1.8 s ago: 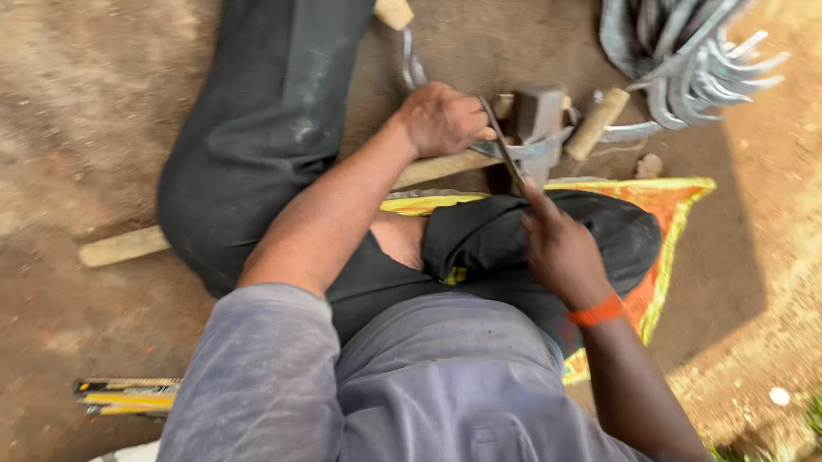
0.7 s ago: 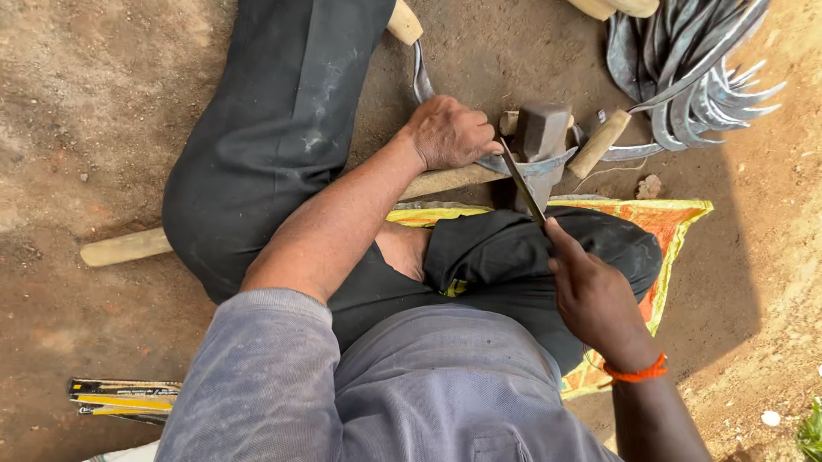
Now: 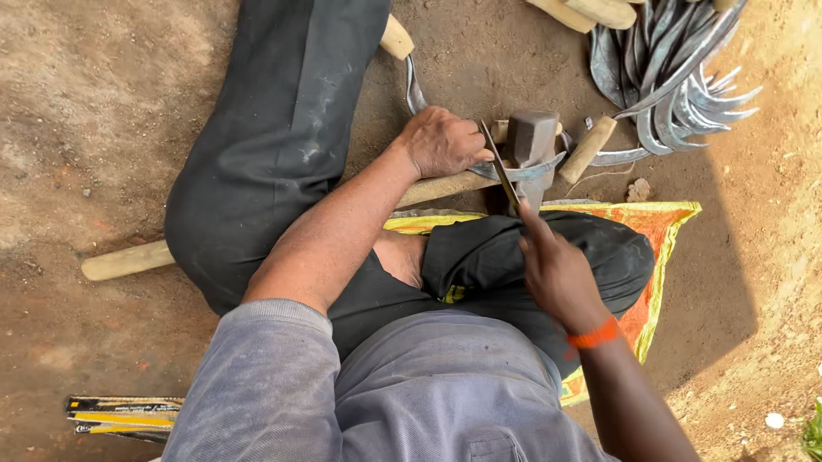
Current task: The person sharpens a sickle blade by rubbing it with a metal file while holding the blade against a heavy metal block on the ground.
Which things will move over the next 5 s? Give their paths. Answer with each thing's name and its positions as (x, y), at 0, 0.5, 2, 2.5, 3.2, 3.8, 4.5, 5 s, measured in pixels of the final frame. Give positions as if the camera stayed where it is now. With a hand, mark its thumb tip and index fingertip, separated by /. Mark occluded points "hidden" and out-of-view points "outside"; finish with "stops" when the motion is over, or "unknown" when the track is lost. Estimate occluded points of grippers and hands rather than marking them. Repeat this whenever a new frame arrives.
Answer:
metal file with wooden handle: (510, 190) (525, 211) (508, 193) (525, 214) (505, 185) (502, 169) (591, 131) (590, 156)
sickle with wooden handle: (437, 135) (443, 132) (438, 135) (442, 132) (439, 130) (438, 122) (444, 114) (500, 137)
left hand: (492, 154)/(466, 144) (491, 154)/(465, 144) (490, 152)/(467, 144) (488, 153)/(464, 142) (487, 149)/(466, 139) (486, 148)/(466, 139) (442, 38)/(450, 22) (435, 130)/(439, 99)
right hand: (521, 241)/(523, 200) (531, 250)/(533, 210) (517, 244)/(521, 203) (531, 260)/(532, 220) (516, 241)/(521, 200) (512, 225)/(516, 186) (560, 202)/(580, 170) (571, 191)/(571, 170)

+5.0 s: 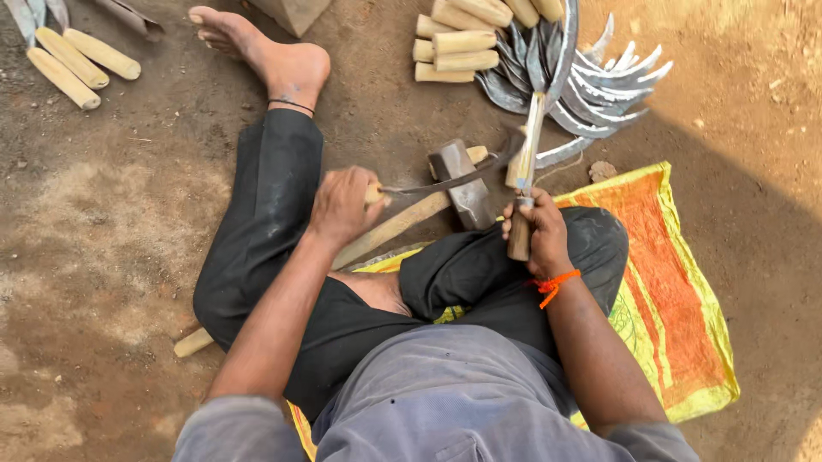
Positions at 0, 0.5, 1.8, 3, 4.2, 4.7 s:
metal file with wooden handle: (527, 173) (499, 185) (426, 250) (393, 249) (421, 229) (421, 229)
sickle with wooden handle: (430, 189) (378, 250) (352, 274) (364, 284) (496, 143) (757, 73)
left hand: (382, 203)/(370, 182) (357, 322)/(343, 291) (366, 355)/(357, 317) (302, 314)/(318, 306) (381, 261)/(376, 229) (378, 259)/(375, 231)
right hand: (525, 206)/(521, 190) (507, 210)/(497, 204) (443, 253)/(424, 225) (431, 275)/(406, 251) (519, 245)/(509, 216) (621, 240)/(617, 181)

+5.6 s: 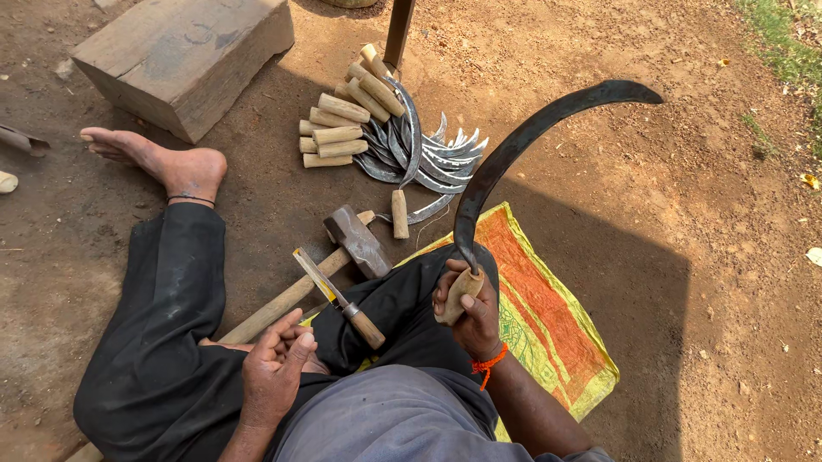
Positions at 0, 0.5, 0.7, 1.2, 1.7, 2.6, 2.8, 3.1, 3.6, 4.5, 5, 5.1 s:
metal file with wooden handle: (338, 299) (338, 299) (338, 299) (338, 299) (338, 299) (338, 299) (338, 299) (343, 308) (371, 293) (365, 284) (401, 320) (399, 319)
sickle with wooden handle: (492, 167) (335, 312) (340, 324) (345, 327) (329, 394) (320, 357) (255, 286) (125, 250) outside outside stops
left hand: (310, 334)/(300, 310) (299, 379)/(250, 331) (294, 393)/(254, 360) (293, 398)/(258, 368) (254, 379)/(263, 337) (265, 335)/(243, 319) (286, 331)/(260, 304) (195, 306)/(182, 297) outside (310, 291)/(301, 270) (355, 328)/(347, 284) (357, 334)/(347, 288)
right hand: (468, 297)/(451, 260) (437, 338)/(437, 316) (431, 335)/(439, 320) (438, 343)/(445, 325) (449, 370)/(428, 347) (424, 352)/(410, 328) (355, 362)/(337, 312) (360, 345)/(346, 306) (395, 326)/(388, 299) (376, 303)/(354, 288) (428, 367)/(391, 337) (429, 372)/(394, 343)

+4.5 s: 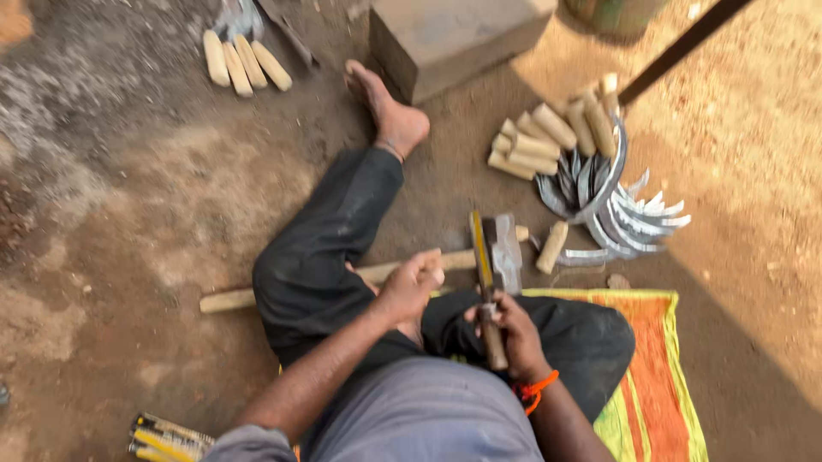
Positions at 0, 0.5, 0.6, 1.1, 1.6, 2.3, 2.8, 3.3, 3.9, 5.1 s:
metal file with wooden handle: (487, 289) (520, 335) (519, 334) (512, 336) (511, 327) (455, 308) (458, 282) (486, 288) (506, 291) (438, 336)
sickle with wooden handle: (600, 196) (600, 196) (600, 196) (600, 196) (600, 196) (600, 196) (622, 210) (467, 248) (376, 322) (384, 323)
left hand: (444, 270)/(442, 249) (494, 318)/(500, 278) (494, 323)/(499, 282) (500, 328)/(502, 284) (504, 315)/(501, 270) (548, 271)/(534, 230) (582, 249)/(578, 225) (435, 304)/(440, 253) (380, 401)/(378, 358) (375, 394)/(385, 353)
right hand: (493, 310)/(478, 287) (532, 391)/(506, 346) (532, 396)/(506, 353) (508, 399)/(511, 348) (509, 387)/(506, 341) (451, 338)/(453, 323) (459, 319)/(462, 311) (485, 306)/(485, 311) (510, 298)/(513, 269) (455, 333)/(441, 310)

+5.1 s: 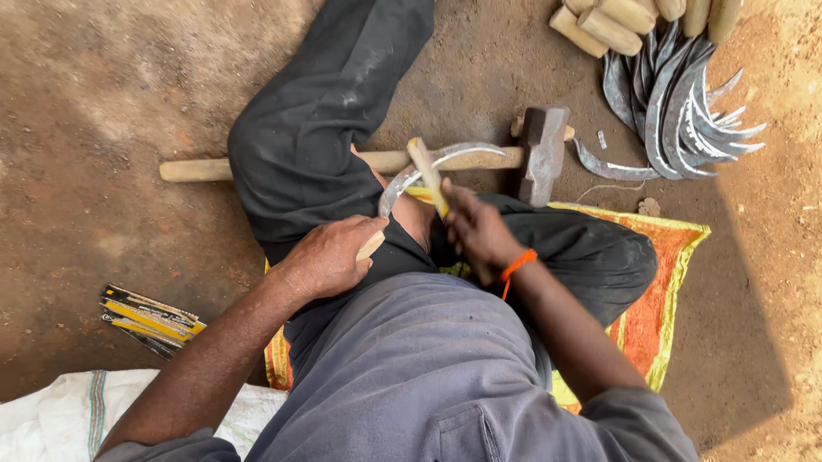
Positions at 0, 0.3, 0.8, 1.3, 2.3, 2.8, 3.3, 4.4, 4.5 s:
metal file with wooden handle: (443, 205) (442, 180) (615, 235) (602, 250) (513, 203) (502, 191) (554, 178) (494, 160) (487, 152)
sickle with wooden handle: (396, 186) (401, 179) (489, 5) (500, 100) (455, 145) (454, 147) (461, 147) (460, 148) (455, 154)
left hand: (367, 262)/(383, 218) (365, 250)/(382, 206) (427, 139)/(434, 78) (477, 58)/(482, 56) (485, 168)/(463, 158) (483, 168)/(465, 159) stops
right hand: (462, 205)/(451, 175) (457, 197)/(447, 180) (607, 234)/(620, 213) (587, 256)/(611, 234) (534, 258)/(537, 224) (511, 232)/(513, 197) (546, 238)/(559, 194) (502, 215)/(504, 178) (495, 191)/(498, 155)

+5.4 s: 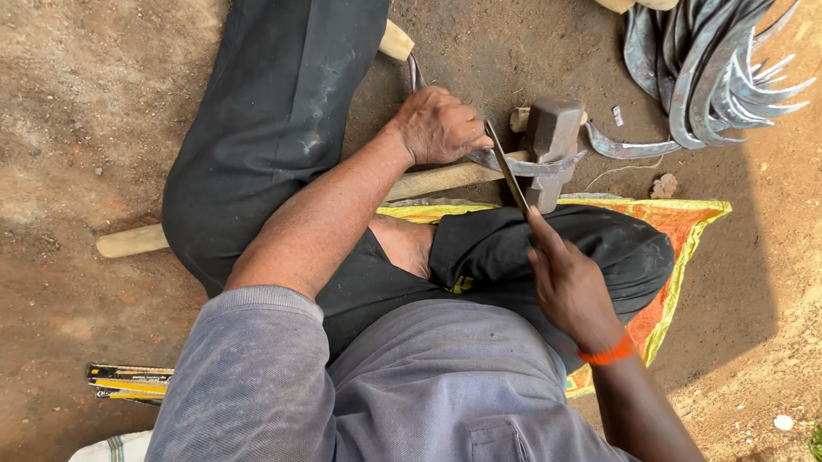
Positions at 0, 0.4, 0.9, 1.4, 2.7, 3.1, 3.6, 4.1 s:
metal file with wooden handle: (518, 193) (507, 191) (517, 211) (496, 154) (491, 143) (490, 146) (507, 164) (600, 177)
sickle with wooden handle: (446, 133) (442, 136) (447, 141) (446, 135) (445, 139) (445, 139) (460, 160) (490, 88)
left hand: (488, 144)/(460, 134) (486, 146)/(459, 137) (484, 151)/(459, 141) (486, 146)/(462, 138) (485, 145)/(462, 134) (484, 145)/(461, 135) (494, 141)/(480, 133) (463, 263)/(463, 243)
right hand: (528, 247)/(530, 204) (516, 244)/(521, 201) (517, 251)/(520, 209) (511, 223)/(515, 183) (508, 218)/(514, 179) (506, 219)/(513, 181) (508, 202)/(524, 172) (560, 237)/(602, 201)

